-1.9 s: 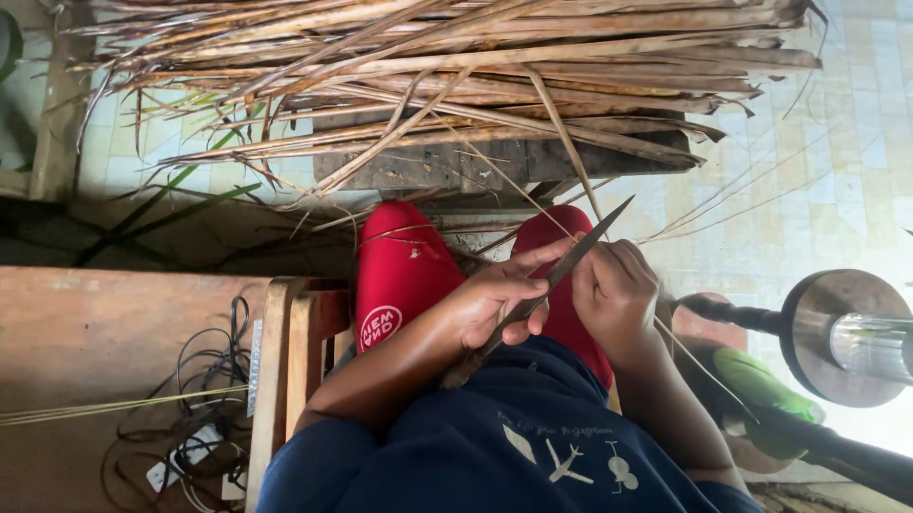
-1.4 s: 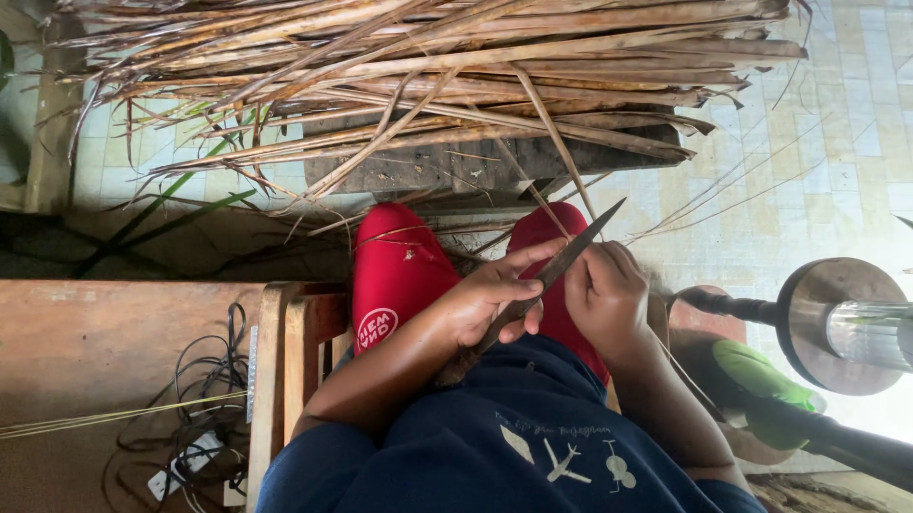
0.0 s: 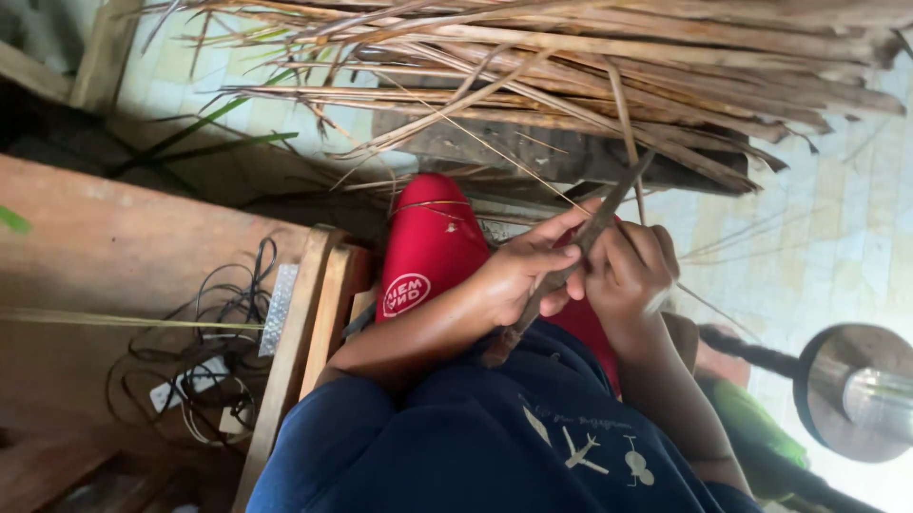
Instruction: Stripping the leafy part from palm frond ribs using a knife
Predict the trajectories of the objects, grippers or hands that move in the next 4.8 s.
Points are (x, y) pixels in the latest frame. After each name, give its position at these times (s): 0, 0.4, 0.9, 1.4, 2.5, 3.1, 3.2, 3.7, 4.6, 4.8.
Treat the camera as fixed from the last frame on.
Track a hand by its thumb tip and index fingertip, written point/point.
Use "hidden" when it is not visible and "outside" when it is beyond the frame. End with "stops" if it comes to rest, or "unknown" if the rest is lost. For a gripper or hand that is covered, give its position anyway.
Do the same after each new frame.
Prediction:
long pointed knife: (568, 256) (558, 252) (546, 269) (546, 277) (552, 262) (472, 170) (424, 151) (304, 149) (577, 274) (584, 288)
thin palm frond rib: (582, 209) (555, 203) (554, 231) (558, 242) (559, 228) (511, 222) (490, 211) (671, 155) (575, 247) (572, 257)
left hand: (577, 251)/(593, 202) (555, 262)/(573, 210) (531, 282)/(564, 242) (529, 286)/(565, 248) (539, 272)/(571, 237) (463, 179)/(472, 135) (429, 149)/(435, 105) (299, 130)/(282, 80) (569, 287)/(602, 249) (570, 298)/(609, 261)
right hand: (607, 225)/(600, 237) (584, 230)/(574, 236) (577, 260)/(552, 242) (568, 278)/(562, 262) (565, 253)/(566, 257) (544, 286)/(533, 289) (538, 287)/(532, 296) (658, 223)/(650, 226) (578, 271)/(573, 269) (592, 275)/(580, 276)

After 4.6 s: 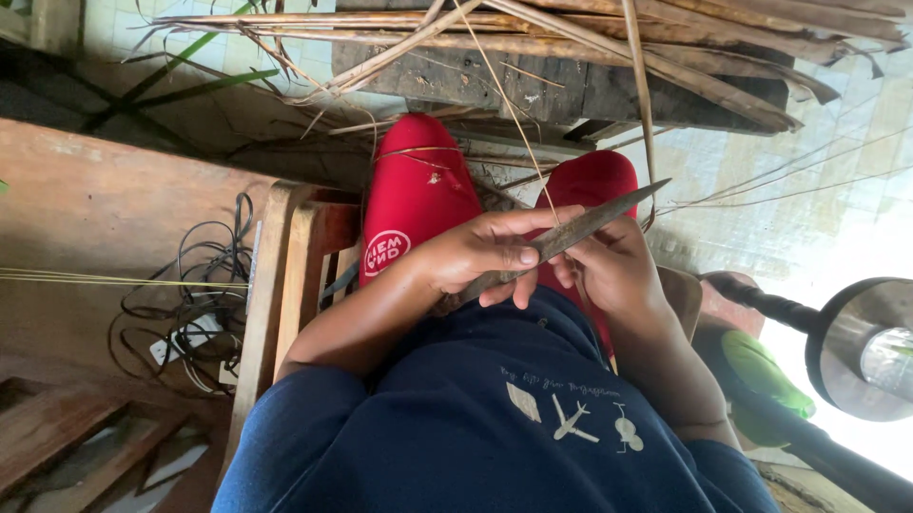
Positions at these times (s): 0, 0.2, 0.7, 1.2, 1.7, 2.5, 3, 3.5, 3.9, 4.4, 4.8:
long pointed knife: (549, 244) (556, 260) (545, 247) (552, 246) (551, 242) (554, 256) (555, 230) (540, 218) (451, 157) (275, 83) (464, 234)
thin palm frond rib: (552, 209) (548, 221) (551, 217) (553, 206) (550, 198) (553, 217) (567, 196) (536, 174) (509, 160) (549, 139) (580, 121)
left hand: (539, 260)/(581, 212) (539, 272)/(588, 228) (531, 257)/(574, 217) (538, 261)/(583, 212) (541, 250)/(585, 202) (537, 262)/(587, 222) (540, 240)/(577, 194) (525, 227)/(567, 183) (452, 169)/(481, 108) (268, 58)/outside (480, 241)/(514, 172)
right hand: (557, 235)/(553, 232) (573, 241)/(560, 241) (566, 241)/(551, 233) (568, 234)/(558, 255) (561, 236)/(550, 244) (580, 239)/(579, 269) (576, 232)/(573, 245) (563, 217)/(553, 234) (556, 232)/(548, 249) (686, 226)/(679, 250) (596, 221)/(576, 215)

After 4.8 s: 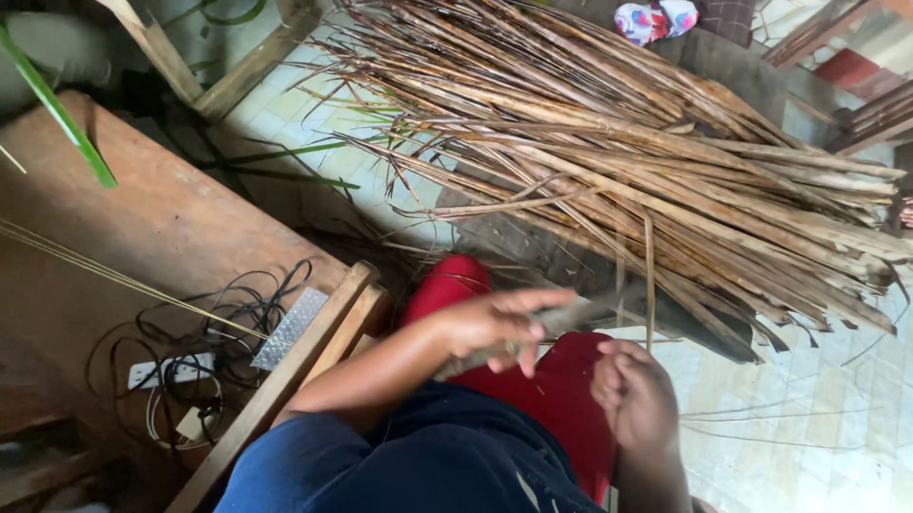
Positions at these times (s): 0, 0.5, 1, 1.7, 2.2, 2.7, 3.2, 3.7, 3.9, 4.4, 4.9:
long pointed knife: (525, 331) (552, 325) (584, 317) (622, 323) (613, 335) (603, 318) (588, 311) (572, 305) (568, 302) (513, 235) (399, 186)
thin palm frond rib: (621, 285) (578, 292) (601, 283) (627, 297) (617, 306) (612, 292) (596, 288) (592, 272) (587, 274) (570, 274) (584, 274)
left hand: (540, 338)/(574, 300) (555, 332)/(582, 309) (581, 322)/(615, 288) (611, 332)/(649, 300) (589, 339)/(632, 311) (588, 329)/(626, 294) (583, 319)/(616, 287) (567, 312)/(598, 276) (567, 309)/(596, 275) (508, 241)/(523, 203) (399, 174)/(389, 152)
right hand: (617, 360)/(604, 350) (587, 346)/(578, 334) (602, 307)/(592, 306) (626, 321)/(619, 310) (630, 324)/(616, 325) (618, 324)/(611, 313) (601, 314)/(602, 313) (597, 313)/(590, 313) (596, 311)/(592, 309) (600, 335)/(597, 329) (739, 281)/(741, 289)

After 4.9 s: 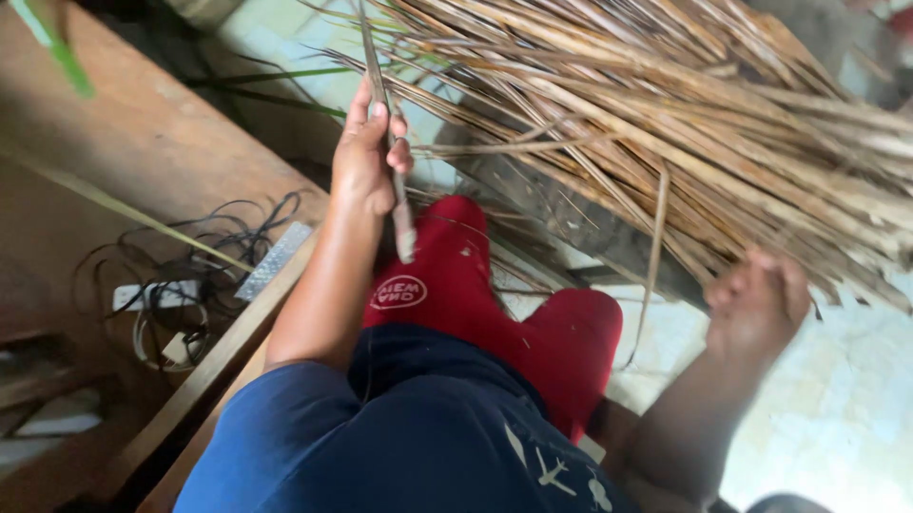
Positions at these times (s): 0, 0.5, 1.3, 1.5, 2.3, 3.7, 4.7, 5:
long pointed knife: (385, 121) (583, 265) (583, 290) (582, 274) (581, 272) (378, 118) (561, 274) (561, 280)
thin palm frond rib: (584, 237) (600, 238) (602, 252) (606, 241) (607, 237) hidden (589, 229) (592, 235)
left hand: (385, 106)/(375, 78) (582, 272)/(620, 246) (578, 293)/(624, 266) (571, 277)/(609, 248) (580, 280)/(615, 248) (377, 100)/(368, 57) (568, 274)/(592, 236) (569, 281)/(594, 243)
right hand: (757, 257)/(759, 266) (599, 273)/(598, 270) (613, 285)/(599, 280) (611, 272)/(610, 267) (608, 269)/(610, 271) (788, 275)/(790, 277) (597, 260)/(598, 256) (603, 258)/(602, 256)

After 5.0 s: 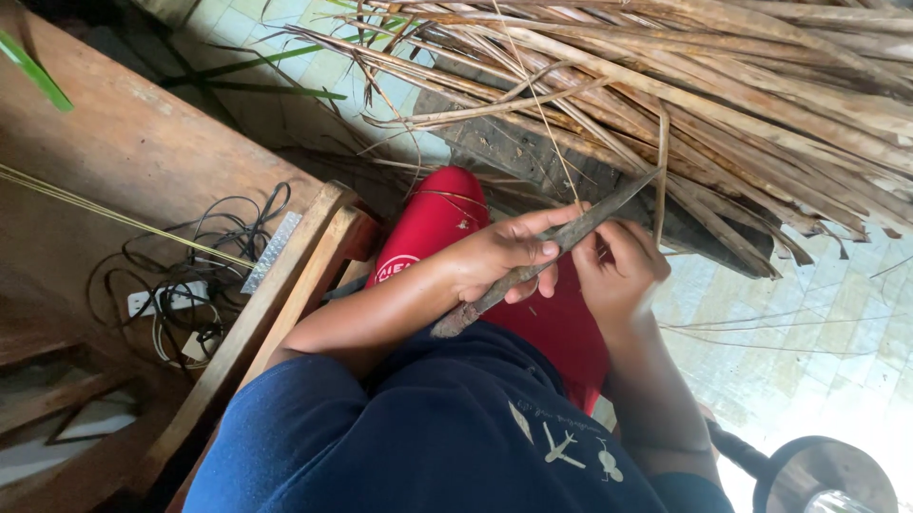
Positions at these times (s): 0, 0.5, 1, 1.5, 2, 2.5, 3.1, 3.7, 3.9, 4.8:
long pointed knife: (548, 249) (548, 257) (551, 246) (532, 224) (536, 256) (486, 195) (326, 115) (547, 252) (541, 239) (553, 242)
thin palm frond rib: (576, 198) (578, 207) (564, 195) (575, 205) (570, 197) (572, 199) (729, 301) (569, 203) (560, 196) (576, 188)
left hand: (556, 250)/(580, 206) (551, 257)/(582, 216) (561, 241)/(576, 204) (543, 212)/(551, 167) (551, 246)/(576, 206) (491, 181)/(510, 138) (325, 96)/(312, 56) (560, 246)/(590, 209) (550, 234)/(581, 194) (560, 236)/(582, 194)
right hand: (590, 221)/(588, 220) (594, 234)/(590, 233) (587, 228)/(585, 234) (590, 224)/(592, 224) (590, 229)/(595, 224) (603, 229)/(603, 231) (821, 221)/(828, 216) (581, 228)/(579, 235) (571, 230)/(573, 226) (597, 227)/(596, 228)

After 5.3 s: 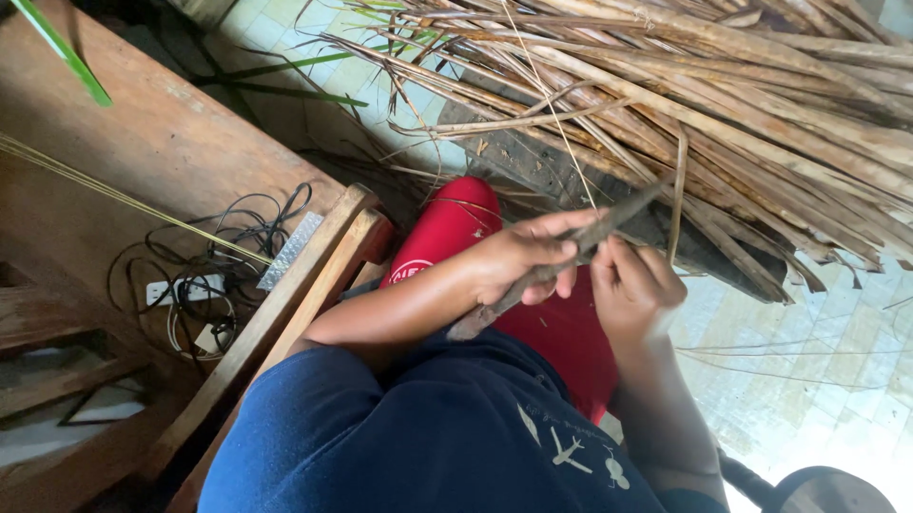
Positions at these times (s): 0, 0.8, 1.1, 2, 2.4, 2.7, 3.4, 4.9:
long pointed knife: (559, 258) (557, 248) (491, 181) (450, 141) (592, 243) (600, 234) (579, 242) (578, 261)
thin palm frond rib: (593, 207) (584, 199) (627, 190) (736, 311) (648, 186) (622, 191) (612, 189) (607, 214)
left hand: (571, 246)/(601, 208) (565, 240)/(596, 204) (498, 175)/(520, 129) (454, 135)/(455, 76) (587, 249)/(623, 194) (595, 236)/(632, 199) (590, 235)/(621, 201) (589, 256)/(615, 218)
right hand: (613, 241)/(609, 240) (610, 240)/(609, 234) (668, 230)/(670, 226) (811, 241)/(817, 219) (644, 240)/(634, 222) (635, 243)/(624, 217) (624, 239)/(621, 220) (629, 238)/(619, 242)

